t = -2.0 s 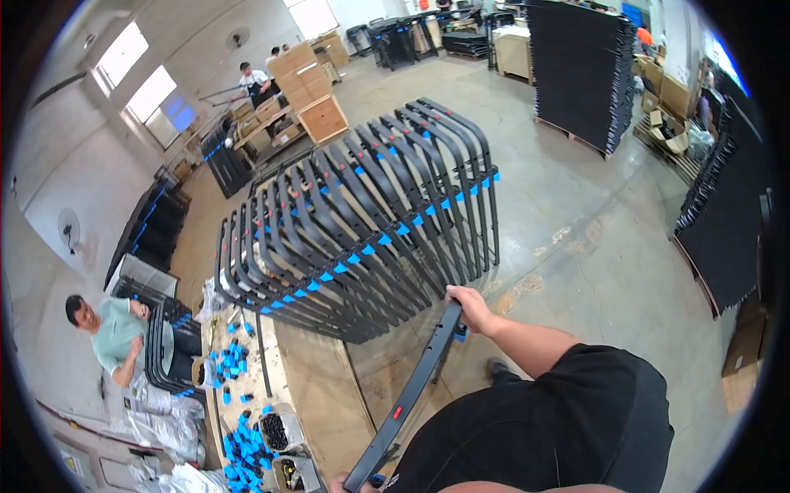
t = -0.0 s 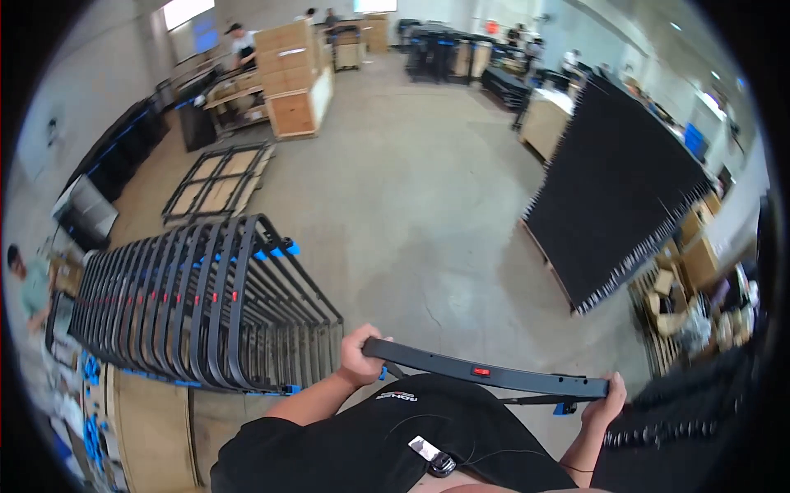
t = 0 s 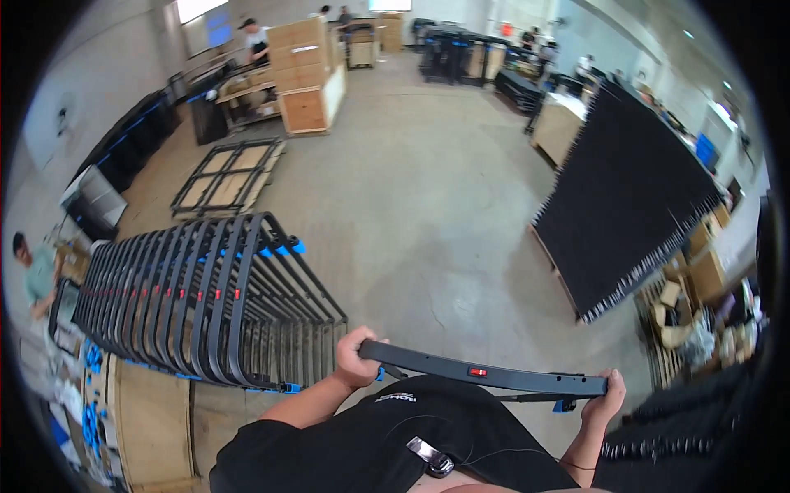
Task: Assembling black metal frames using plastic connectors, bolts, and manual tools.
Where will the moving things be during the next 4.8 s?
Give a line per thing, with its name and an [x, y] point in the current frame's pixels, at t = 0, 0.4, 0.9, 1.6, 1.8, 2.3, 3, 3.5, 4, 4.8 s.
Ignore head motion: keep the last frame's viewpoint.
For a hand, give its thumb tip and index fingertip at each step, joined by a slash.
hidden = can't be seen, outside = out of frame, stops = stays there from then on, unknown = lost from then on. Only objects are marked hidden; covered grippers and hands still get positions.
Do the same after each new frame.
black metal frame with red switch: [481, 373] [424, 300] [338, 285] [274, 302] [271, 307] [275, 313] [275, 313] [275, 313] hidden hidden
left hand: [384, 346]/[372, 351] [332, 335]/[328, 343] [297, 373]/[300, 378] [263, 386]/[267, 394] [265, 395]/[266, 399] [331, 412]/[338, 423] outside outside outside outside
right hand: [614, 377]/[602, 387] [520, 220]/[518, 235] [351, 187]/[360, 197] [271, 220]/[276, 230] [267, 223]/[274, 232] [298, 229]/[302, 235] [335, 341]/[334, 339] [302, 418]/[303, 415] [167, 484]/[170, 482] [165, 480]/[168, 482]

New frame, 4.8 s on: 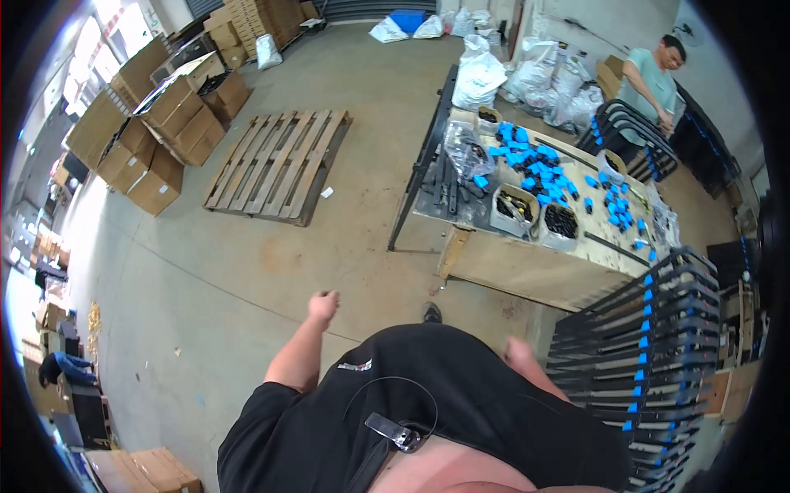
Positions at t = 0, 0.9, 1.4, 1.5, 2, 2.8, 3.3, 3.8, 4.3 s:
black metal frame with empty slot: [428, 145] [390, 118] [357, 218] [352, 253] [417, 283] [542, 249] [537, 218] [539, 204] [549, 201]
left hand: [336, 296]/[337, 297] [330, 362]/[326, 369] [247, 284]/[254, 281] [223, 258]/[230, 249] [305, 261]/[315, 274] [463, 198]/[467, 214] [466, 176]/[469, 186] [473, 164]/[475, 172] [508, 155]/[502, 155]
right hand: [508, 338]/[507, 346] [375, 136]/[383, 139] [413, 269]/[416, 256] [415, 294]/[416, 279] [508, 293]/[510, 270] [614, 273]/[618, 259] [606, 238]/[610, 228] [601, 220]/[603, 208] [577, 269]/[579, 266]

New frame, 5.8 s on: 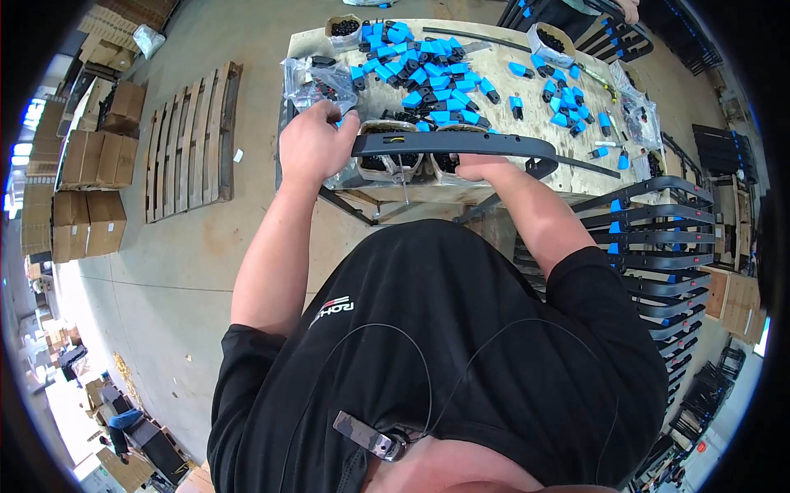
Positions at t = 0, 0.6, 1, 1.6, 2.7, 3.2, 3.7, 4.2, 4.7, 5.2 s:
black metal frame with empty slot: [426, 143] [424, 142] [424, 140] [450, 142] stops
handful of black bolts: hidden [477, 166] [476, 180] [510, 245] [512, 292] [511, 259] [514, 269] [487, 228] [478, 212] [532, 224]
small black fasteners: hidden hidden hidden [396, 172] hidden hidden hidden [435, 183] [451, 200] [442, 202]
left hand: [353, 117]/[337, 121] [351, 116]/[335, 124] [351, 116]/[335, 125] [405, 180]/[407, 173] [402, 156]/[399, 149] [406, 152]/[404, 148] [410, 151]/[404, 155] [442, 179]/[446, 180] [464, 212]/[465, 202] [449, 212]/[447, 202]
right hand: [463, 169]/[457, 160] [471, 144]/[467, 150] [474, 164]/[476, 170] [514, 228]/[509, 235] [519, 287]/[513, 287] [516, 253]/[511, 256] [517, 264]/[512, 267] [484, 211]/[480, 216] [480, 196]/[472, 200] [537, 213]/[529, 218]

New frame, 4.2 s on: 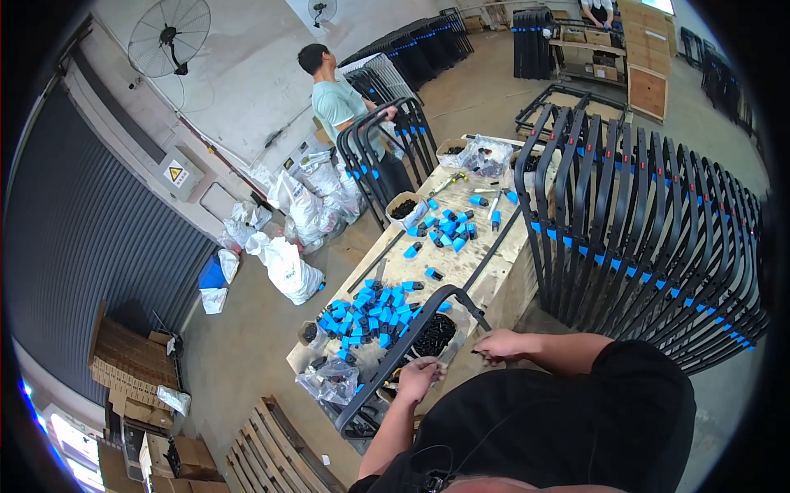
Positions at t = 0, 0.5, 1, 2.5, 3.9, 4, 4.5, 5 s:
handful of black bolts: [486, 355] [472, 355] [502, 321] [576, 356] [529, 304] [526, 306] [511, 313] [499, 323]
blue and black plastic connector: hidden hidden hidden hidden [445, 366] [434, 366] [465, 356] [476, 337]
blue and black plastic connector: hidden hidden hidden hidden [431, 362] [430, 350] [435, 342] [435, 342]
left hand: [435, 364]/[439, 361] [455, 367]/[453, 362] [444, 377]/[440, 374] [382, 338]/[376, 325] [442, 355]/[436, 361] [427, 350]/[428, 357] [453, 346]/[460, 347] [465, 334]/[467, 338]
right hand: [474, 350]/[476, 355] [462, 347]/[460, 354] [496, 312]/[495, 321] [576, 346]/[574, 354] [521, 296]/[522, 302] [517, 298]/[518, 304] [500, 307]/[503, 314] [486, 316]/[492, 323]

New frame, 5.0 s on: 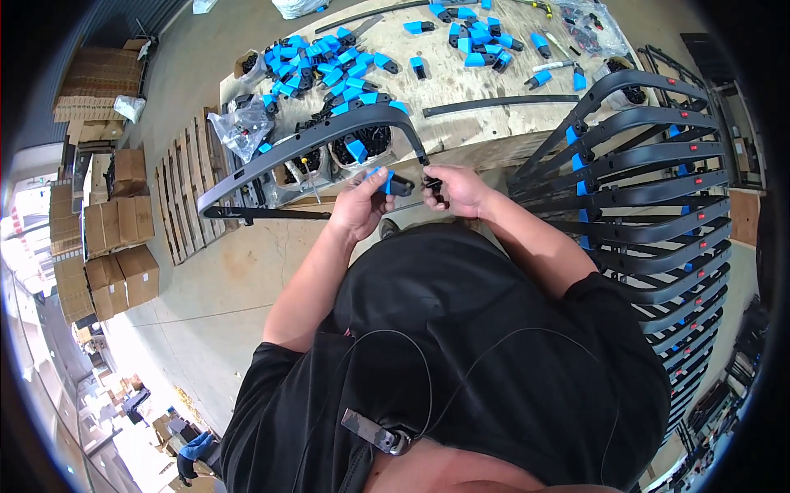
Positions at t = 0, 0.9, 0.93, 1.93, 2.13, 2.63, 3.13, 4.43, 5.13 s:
handful of black bolts: [433, 189] [441, 176] [442, 176] [449, 169] [449, 168] [445, 164] [449, 162] [440, 175] hidden
blue and black plastic connector: [394, 185] [421, 194] [423, 194] [431, 189] [432, 189] [432, 184] [429, 176] [423, 167] [424, 161]
left hand: [383, 173]/[385, 177] [429, 187]/[431, 182] [430, 187]/[434, 181] [440, 181]/[442, 176] [443, 184]/[445, 176] [442, 182]/[444, 173] [437, 180]/[441, 174] [425, 180]/[426, 177] [409, 186]/[407, 183]
right hand: [427, 168]/[426, 182] [431, 160]/[431, 167] [432, 159]/[431, 165] [443, 151]/[438, 154] [442, 152]/[438, 154] [439, 151]/[438, 155] [437, 149]/[437, 156] [430, 149]/[434, 174] [418, 168]/[435, 165]

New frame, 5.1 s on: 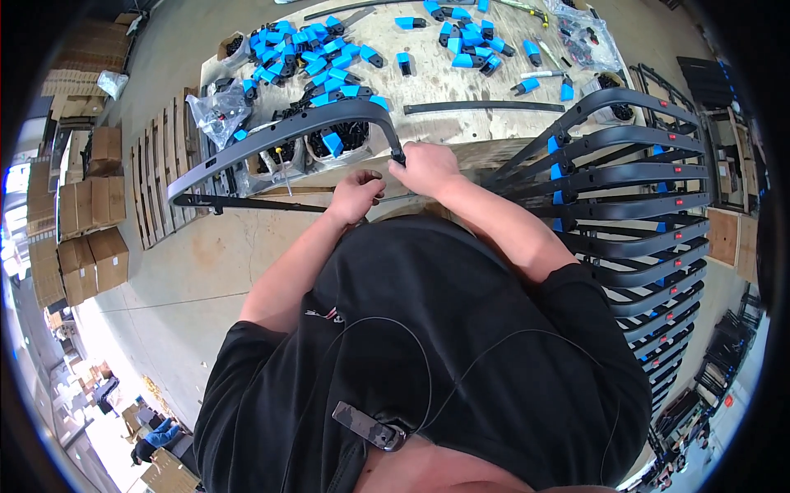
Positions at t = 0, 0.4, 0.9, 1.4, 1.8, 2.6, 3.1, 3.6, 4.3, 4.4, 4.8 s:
small black fasteners: [375, 187] [378, 189] [378, 189] [383, 183] [388, 178] [374, 159] [385, 161] stops
left hand: [383, 183]/[381, 180] [384, 185]/[382, 181] [385, 184]/[384, 181] [408, 194]/[409, 173] [403, 183]/[403, 172] [379, 161]/[379, 166] [384, 152]/[385, 167] [387, 161]/[387, 163] [385, 154]/[389, 163] [370, 143]/[381, 153] [383, 147]/[388, 163]
right hand: [394, 165]/[411, 164] [394, 164]/[411, 164] [394, 166]/[411, 166] [426, 136]/[390, 166] [413, 145]/[398, 162] [402, 160]/[409, 165] [401, 161]/[409, 158] stops

